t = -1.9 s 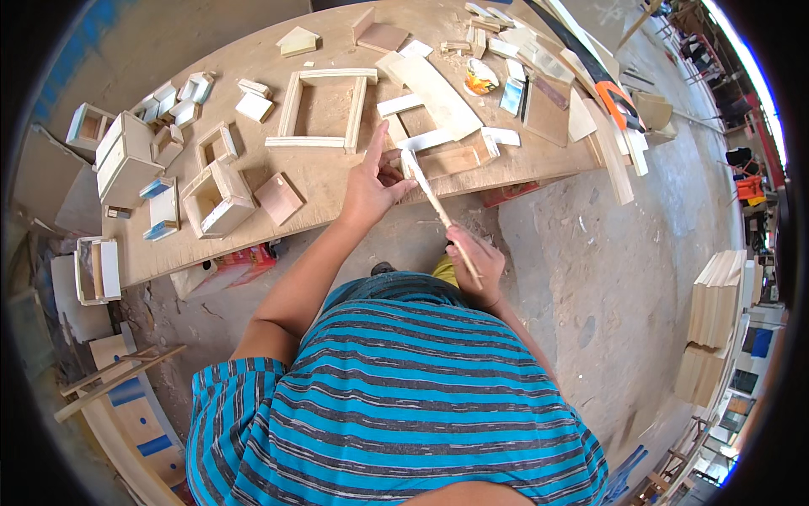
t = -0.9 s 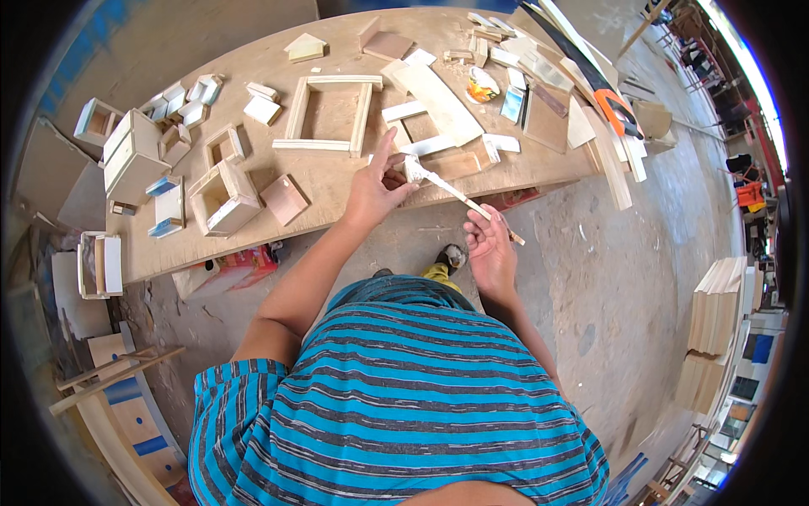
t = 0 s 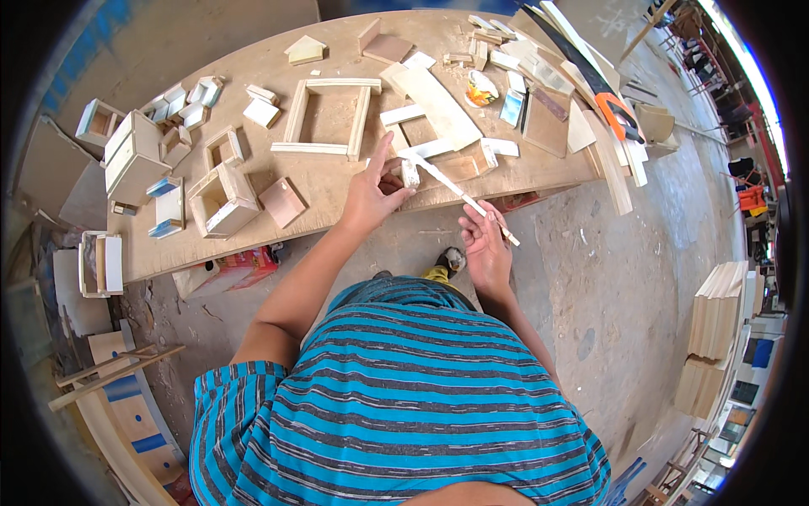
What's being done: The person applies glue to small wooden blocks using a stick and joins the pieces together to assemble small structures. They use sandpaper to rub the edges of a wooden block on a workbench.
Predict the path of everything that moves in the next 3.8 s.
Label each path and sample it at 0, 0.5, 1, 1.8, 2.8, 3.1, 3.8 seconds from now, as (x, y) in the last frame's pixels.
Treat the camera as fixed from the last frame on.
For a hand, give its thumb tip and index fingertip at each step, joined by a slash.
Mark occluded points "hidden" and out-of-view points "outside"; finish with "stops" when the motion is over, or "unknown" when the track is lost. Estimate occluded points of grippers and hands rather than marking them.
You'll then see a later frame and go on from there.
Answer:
wooden glue stick: (460, 194) (453, 207) (511, 184) (533, 69) (518, 75) stops
long white-faced plywood panel: (436, 106) (436, 106) (436, 106) (436, 106) (434, 106) (435, 103) (457, 135)
left hand: (411, 192)/(386, 132) (410, 192)/(385, 132) (409, 194)/(385, 134) (472, 209)/(469, 169) (362, 187)/(343, 168) (371, 169)/(357, 147) (382, 142)/(361, 117)
right hand: (491, 217)/(482, 204) (466, 233)/(463, 217) (515, 204)/(513, 193) (529, 66)/(526, 70) (459, 136)/(475, 140) (461, 125)/(469, 129) (520, 127)/(519, 108)

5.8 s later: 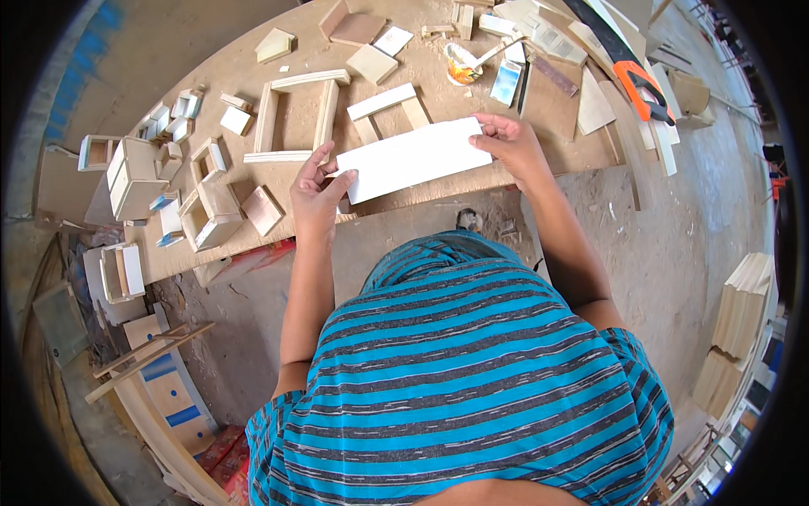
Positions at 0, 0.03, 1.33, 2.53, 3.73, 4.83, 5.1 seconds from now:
white-faced wooden block: (338, 182) (338, 182) (338, 182) (338, 182) (338, 191) (317, 216) (275, 216)
square wooden frame with two white strips: (389, 116) (389, 116) (389, 116) (388, 117) (384, 95) stops
left hand: (353, 173)/(332, 145) (353, 174)/(332, 145) (367, 178)/(357, 165) (355, 172)/(338, 154) (347, 201)/(327, 174) (330, 226)/(322, 192) (291, 223)/(276, 198)
right hand: (471, 141)/(471, 120) (471, 142)/(470, 120) (460, 148)/(462, 129) (420, 101)/(413, 76) (395, 97)/(386, 76) (396, 92)/(393, 86) (524, 101)/(519, 97)

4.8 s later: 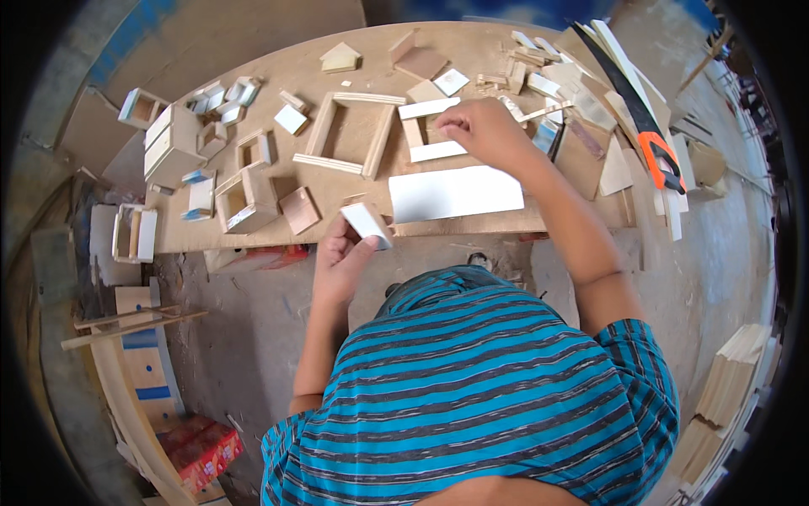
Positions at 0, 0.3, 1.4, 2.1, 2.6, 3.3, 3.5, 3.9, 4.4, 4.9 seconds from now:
white-faced wooden block: (367, 225) (317, 220) (344, 198) (326, 250) (319, 247) (327, 272) (322, 265) (306, 210) (338, 216) (336, 248)
white-faced wooden block: hidden (525, 182) (570, 184) (385, 144) (330, 240) (338, 276) (430, 256) (585, 160) (537, 85) (526, 98)
left hand: (370, 239)/(366, 207) (329, 229)/(318, 203) (343, 210)/(335, 175) (325, 252)/(310, 222) (327, 264)/(321, 230) (334, 286)/(343, 253) (322, 277)/(330, 241) (304, 211)/(312, 186) (336, 209)/(336, 189) (335, 238)/(329, 219)
right hand: (448, 130)/(446, 125) (553, 157)/(550, 153) (574, 195)/(557, 162) (388, 153)/(366, 122) (342, 267)/(326, 226) (349, 312)/(321, 236) (437, 290)/(419, 218) (574, 176)/(589, 143) (532, 104)/(529, 76) (511, 70)/(506, 52)

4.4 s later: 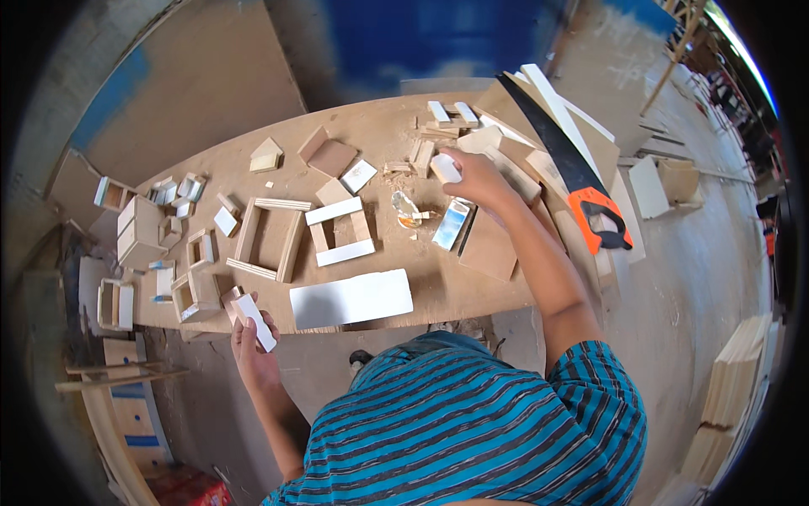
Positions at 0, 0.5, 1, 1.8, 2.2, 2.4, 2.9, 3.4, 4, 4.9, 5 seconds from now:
white-faced wooden block: (254, 321) (254, 348) (251, 331) (364, 178) stops
white-faced wooden block: (445, 168) (431, 186) stops
small wooden frame with two white strips: (451, 113) (447, 111) (444, 98) (484, 111) (411, 99) (354, 129) (206, 241) (282, 316) (274, 306) stops
small plywood block: (439, 132) hidden hidden (489, 94) (376, 69) (320, 106) (178, 246) (256, 330) (249, 325) (232, 305) (221, 315)
short white-faced wooden block: hidden hidden (454, 126) (454, 126) (454, 126) (454, 126) (448, 98) (385, 296) (233, 270) (258, 283) (258, 283)
left hand: (247, 319)/(252, 297) (247, 343)/(246, 324) (246, 326)/(245, 308) (377, 164)/(349, 139) (411, 102)/(372, 56) (342, 126)/(332, 100) (202, 256)/(209, 243) (274, 332)/(265, 314) (267, 321)/(266, 311) (230, 309)/(238, 301) (220, 317)/(226, 305)
right hand: (444, 188)/(445, 155) (437, 144)/(433, 124) (443, 120)/(443, 106) (479, 106)/(473, 86) (378, 83)/(382, 85) (395, 61)/(394, 74) (450, 107)/(449, 99) (400, 308)/(372, 272) (255, 294)/(250, 273) (477, 256)/(477, 248) (489, 214)/(493, 201)

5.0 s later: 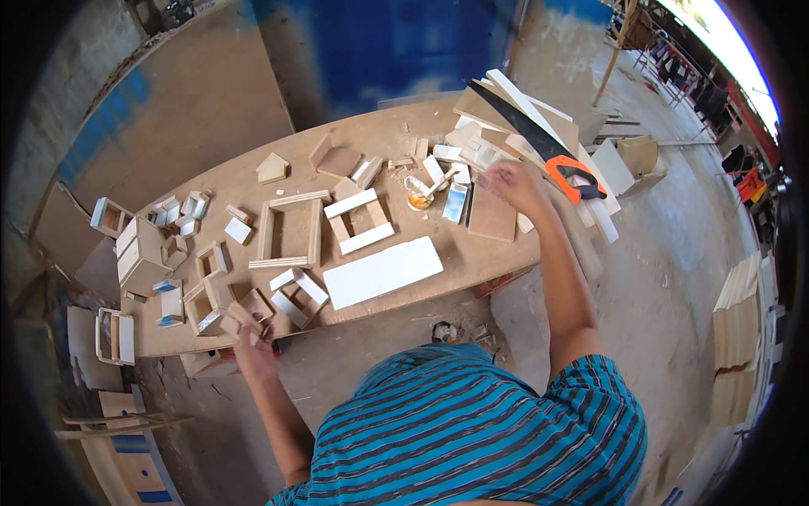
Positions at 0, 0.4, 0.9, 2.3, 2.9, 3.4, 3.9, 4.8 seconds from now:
small plywood block: (243, 319) (230, 333) (263, 337) (270, 328) (268, 340) (266, 337) (280, 330) (280, 327)
short white-faced wooden block: (282, 278) (282, 278) (282, 278) (282, 278) (282, 278) (279, 269) (258, 319) (277, 316)
short white-faced wooden block: (447, 153) (447, 153) (447, 153) (278, 312) (288, 314) (296, 306) hidden hidden
white-faced wooden strip: hidden hidden hidden (318, 271) (263, 279) stops
left hand: (241, 323)/(245, 311) (228, 337)/(230, 320) (258, 336)/(257, 325) (254, 323)/(268, 302) (254, 332)/(269, 316) (252, 330)/(270, 312) (268, 318)/(277, 303) (262, 316)/(276, 304)
right hand: (486, 184)/(487, 174) (459, 171)/(451, 148) (442, 150)/(437, 133) (346, 266)/(319, 252) (276, 264)/(270, 252) (300, 264)/(289, 252) (286, 332)/(269, 303) (297, 327)/(266, 296)

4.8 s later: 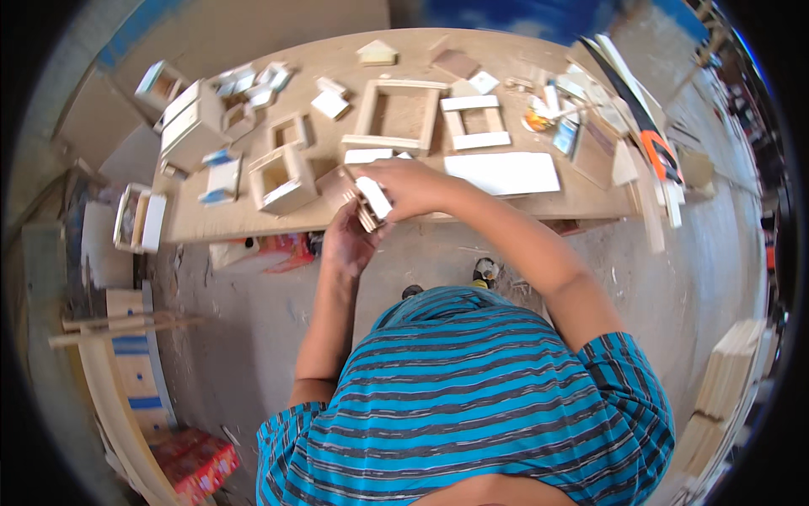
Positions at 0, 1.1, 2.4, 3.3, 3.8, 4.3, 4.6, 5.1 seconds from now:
short white-faced wooden block: (373, 197) (402, 223) (672, 267) outside (528, 466) (512, 444) (535, 405) (596, 201)
purple-brown sandpaper strip: (599, 135) (596, 127) (718, 279) hidden (544, 485) (520, 445) (577, 357) (630, 242)
left hand: (346, 199)/(364, 188) (378, 195)/(404, 187) (653, 174)/(663, 179) (657, 432)/(668, 406) (546, 414)/(526, 423) (520, 425)/(504, 430) (545, 387)/(531, 391) (574, 186)/(563, 159)
right hand: (387, 216)/(357, 176) (582, 134)/(590, 124) (676, 243)/(689, 242) (683, 456)/(705, 439) (577, 424)/(574, 432) (539, 403)/(531, 408) (571, 340)/(573, 335) (614, 241)/(622, 221)

